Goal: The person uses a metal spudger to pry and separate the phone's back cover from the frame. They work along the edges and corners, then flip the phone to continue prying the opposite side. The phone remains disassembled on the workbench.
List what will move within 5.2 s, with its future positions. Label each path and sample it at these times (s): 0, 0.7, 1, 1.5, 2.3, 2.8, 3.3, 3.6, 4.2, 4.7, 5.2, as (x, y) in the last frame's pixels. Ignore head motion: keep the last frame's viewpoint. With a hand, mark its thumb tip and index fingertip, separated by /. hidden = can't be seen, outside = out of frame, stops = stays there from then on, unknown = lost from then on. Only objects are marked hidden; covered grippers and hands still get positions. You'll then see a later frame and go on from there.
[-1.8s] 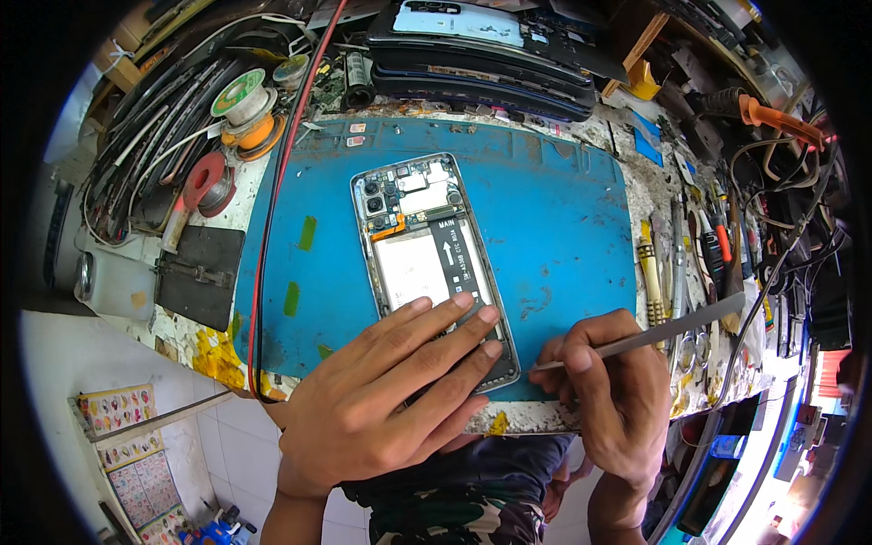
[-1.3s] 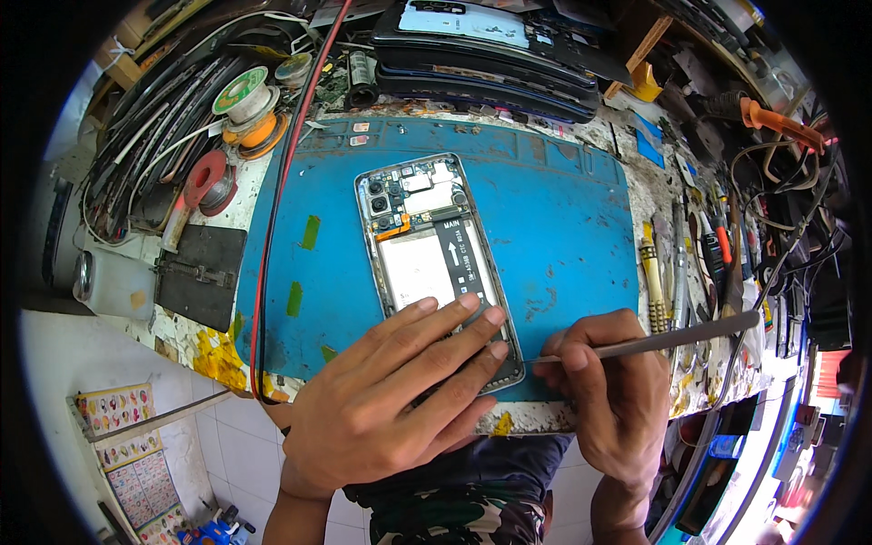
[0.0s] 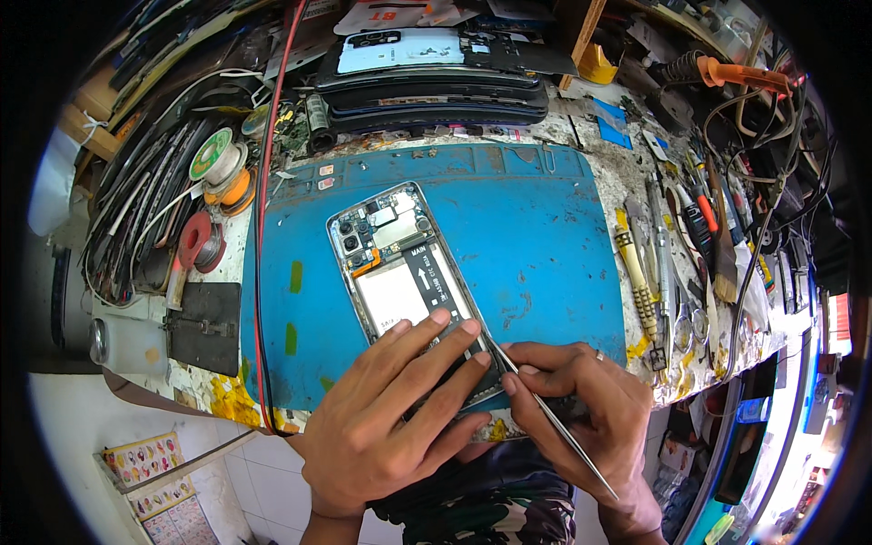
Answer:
long metal tweezers (prying tool): (552, 417) (546, 401) (555, 401) (550, 388) (539, 339) (555, 377) (556, 375) (559, 378) (552, 388) (555, 386) (536, 347)
right hand: (508, 385)/(534, 385) (501, 373)/(513, 346) (504, 367)/(530, 370) (502, 359)/(522, 357) (493, 318)/(510, 308) (498, 336)/(521, 330) (503, 344)/(523, 338) (512, 353)/(534, 357) (509, 359)/(529, 358) (501, 343)/(520, 341) (484, 314)/(503, 303)

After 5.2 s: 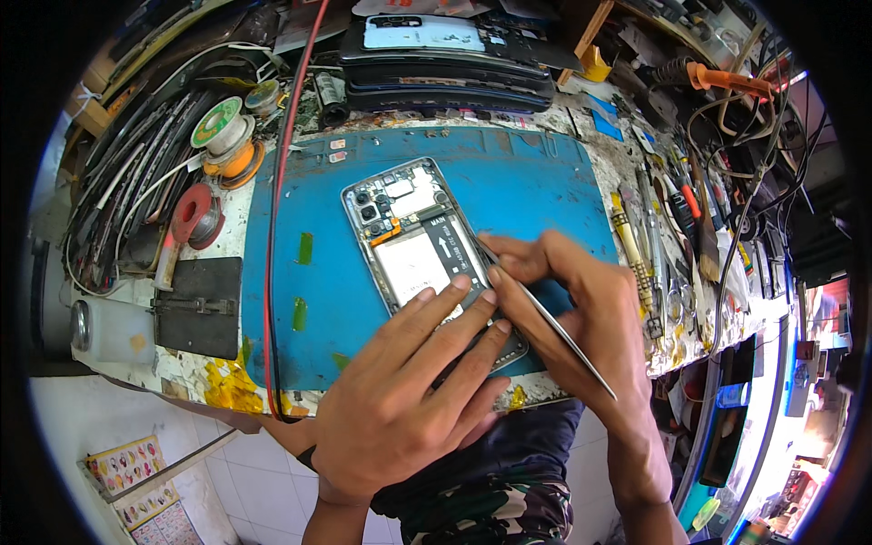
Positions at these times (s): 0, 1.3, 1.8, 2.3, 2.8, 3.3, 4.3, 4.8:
opened smartphone with exposed battery: (429, 268) (430, 264) (432, 272) (431, 264) (408, 264) (328, 269) (431, 321) (428, 322)
long metal tweezers (prying tool): (548, 316) (544, 306) (574, 390) (603, 396) (616, 413) (630, 440) (633, 372) (637, 361)
left hand: (491, 380)/(498, 329) (489, 369)/(490, 321) (491, 397)/(484, 318) (504, 320)/(378, 257) (436, 265)/(312, 170) (337, 333)/(261, 151) (418, 412)/(446, 269) (378, 392)/(363, 268)
right hand: (497, 285)/(514, 275) (493, 272)/(509, 265) (535, 360)/(548, 353) (560, 377)/(589, 352) (577, 402)/(600, 379) (630, 459)/(631, 444) (582, 397)/(590, 368) (590, 385)/(589, 364)

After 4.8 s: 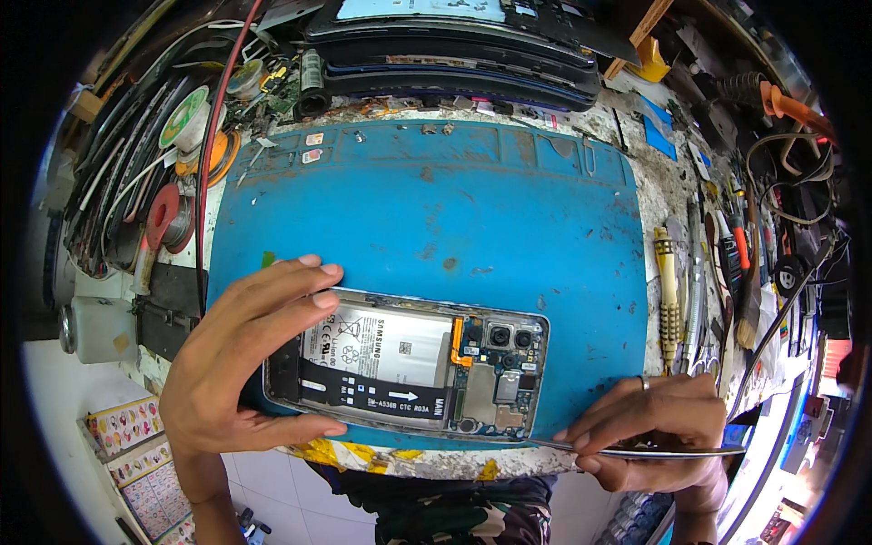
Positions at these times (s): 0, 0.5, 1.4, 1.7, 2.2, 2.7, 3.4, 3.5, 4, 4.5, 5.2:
long metal tweezers (prying tool): (638, 451) (646, 437) (639, 449) (637, 450) (617, 469) (634, 457) (620, 470) (657, 453) (632, 439) (671, 439) (644, 378)
left hand: (345, 428)/(328, 301) (347, 420)/(324, 285) (327, 409)/(310, 275) (329, 409)/(311, 274) (329, 411)/(308, 274) (326, 408)/(302, 270) (324, 407)/(302, 271) (323, 405)/(304, 268) (485, 474)/(480, 405) (501, 458)/(493, 457) (481, 438)/(485, 429)
right hand: (578, 464)/(582, 444) (578, 451)/(582, 436) (567, 456)/(580, 448) (569, 458)/(579, 443) (551, 470)/(557, 451) (558, 458)/(580, 455) (544, 467)/(561, 460) (559, 472)/(579, 454) (566, 470)/(585, 445) (600, 474)/(635, 430) (562, 424)/(567, 411)

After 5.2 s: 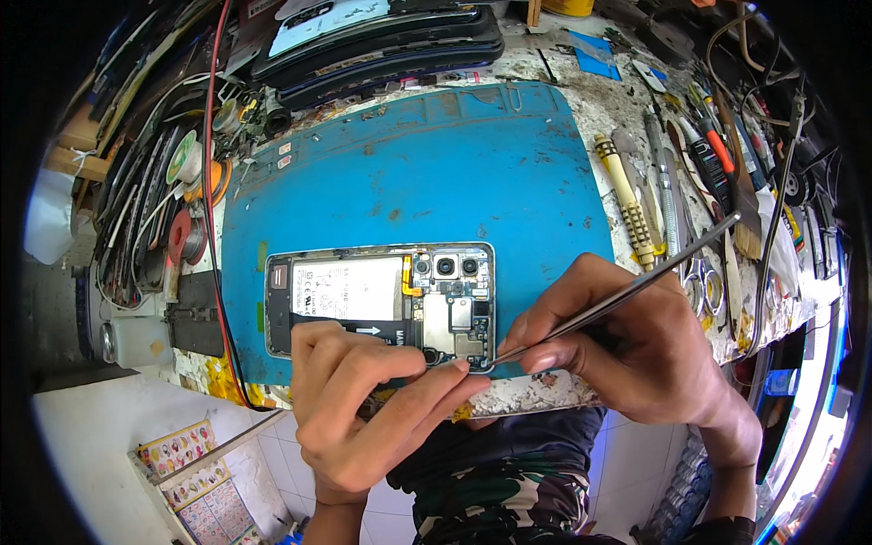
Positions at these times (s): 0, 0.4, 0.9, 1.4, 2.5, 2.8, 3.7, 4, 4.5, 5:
long metal tweezers (prying tool): (619, 297) (623, 311) (628, 331) (621, 378) (618, 406) (615, 398) (611, 400) (607, 406) (615, 395) (611, 401)
left hand: (469, 385)/(456, 368) (470, 385)/(461, 369) (471, 384)/(461, 371) (471, 388)/(462, 371) (460, 389)/(458, 371) (465, 392)/(464, 373) (467, 408)/(468, 379) stops
right hand: (536, 357)/(538, 341) (536, 369)/(546, 353) (536, 377)/(563, 358) (532, 394)/(564, 383) (523, 396)/(562, 402) (528, 394)/(561, 389) (525, 403)/(558, 395) (518, 408)/(550, 398) (523, 396)/(557, 387) (520, 401)/(562, 397)

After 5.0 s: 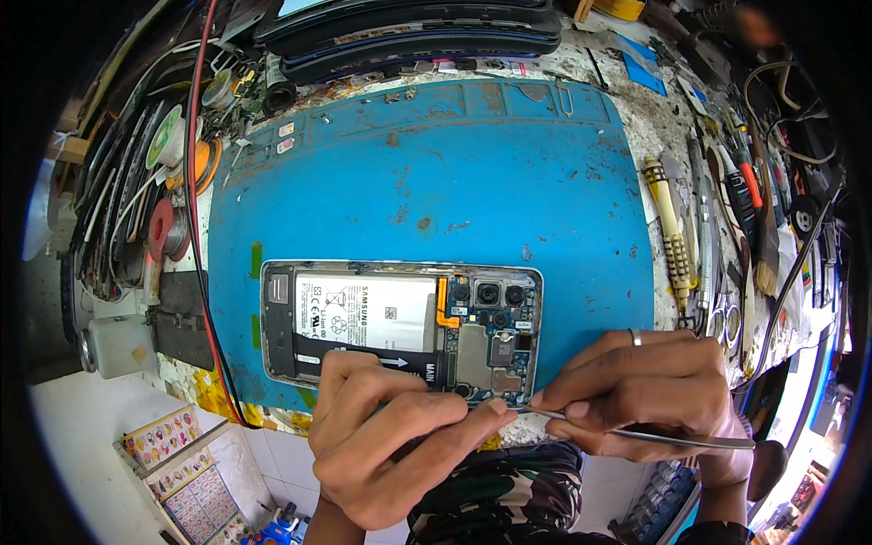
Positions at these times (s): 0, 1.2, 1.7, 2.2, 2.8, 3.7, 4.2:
long metal tweezers (prying tool): (639, 435) (645, 436) (648, 428) (644, 419) (652, 389) (651, 421) (629, 443)
left hand: (487, 430)/(495, 407) (495, 401)/(497, 387) (485, 393)/(488, 375) (465, 373)/(477, 372) (506, 511)/(512, 514) (414, 398)/(325, 255) (417, 405)/(312, 237)
right hand: (548, 431)/(592, 429) (556, 424)/(591, 427) (559, 418)/(593, 419) (560, 418)/(598, 410) (563, 418)/(576, 376) (562, 415)/(592, 408) (544, 422)/(573, 422)

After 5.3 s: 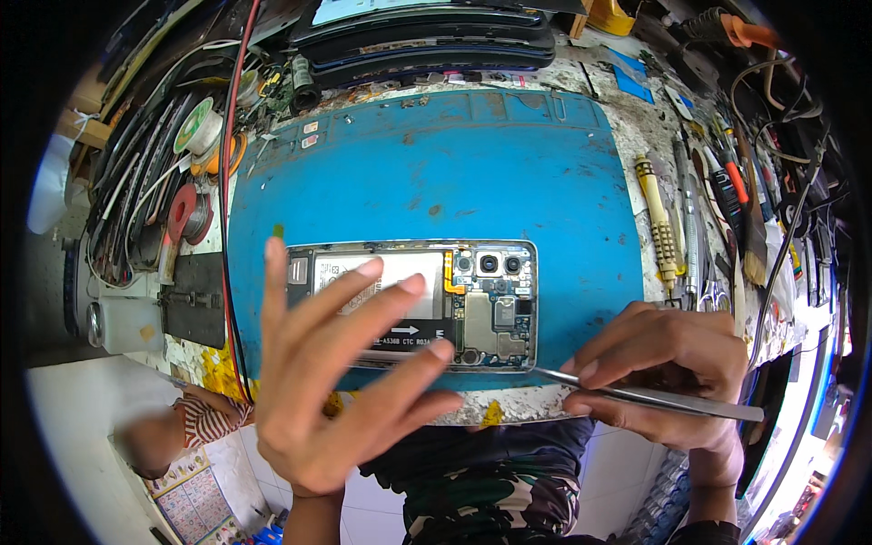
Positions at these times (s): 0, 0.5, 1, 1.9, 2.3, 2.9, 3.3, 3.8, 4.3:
long metal tweezers (prying tool): (649, 399) (639, 401) (630, 420) (617, 425) (610, 419) (606, 421) (631, 391) (650, 381) (645, 441)
left hand: (462, 411)/(432, 344) (453, 400)/(409, 318) (409, 388)/(359, 255) (404, 371)/(346, 232) (404, 364)/(348, 229) (399, 359)/(343, 228) (473, 387)/(464, 326) (472, 362)/(470, 349) (500, 469)/(468, 469)
right hand: (569, 401)/(579, 372) (557, 403)/(574, 390) (540, 399)/(588, 412) (534, 393)/(568, 403) (528, 397)/(556, 398) (523, 398)/(543, 398) (532, 386)/(564, 380) (548, 397)/(578, 376) (546, 464)/(570, 446)

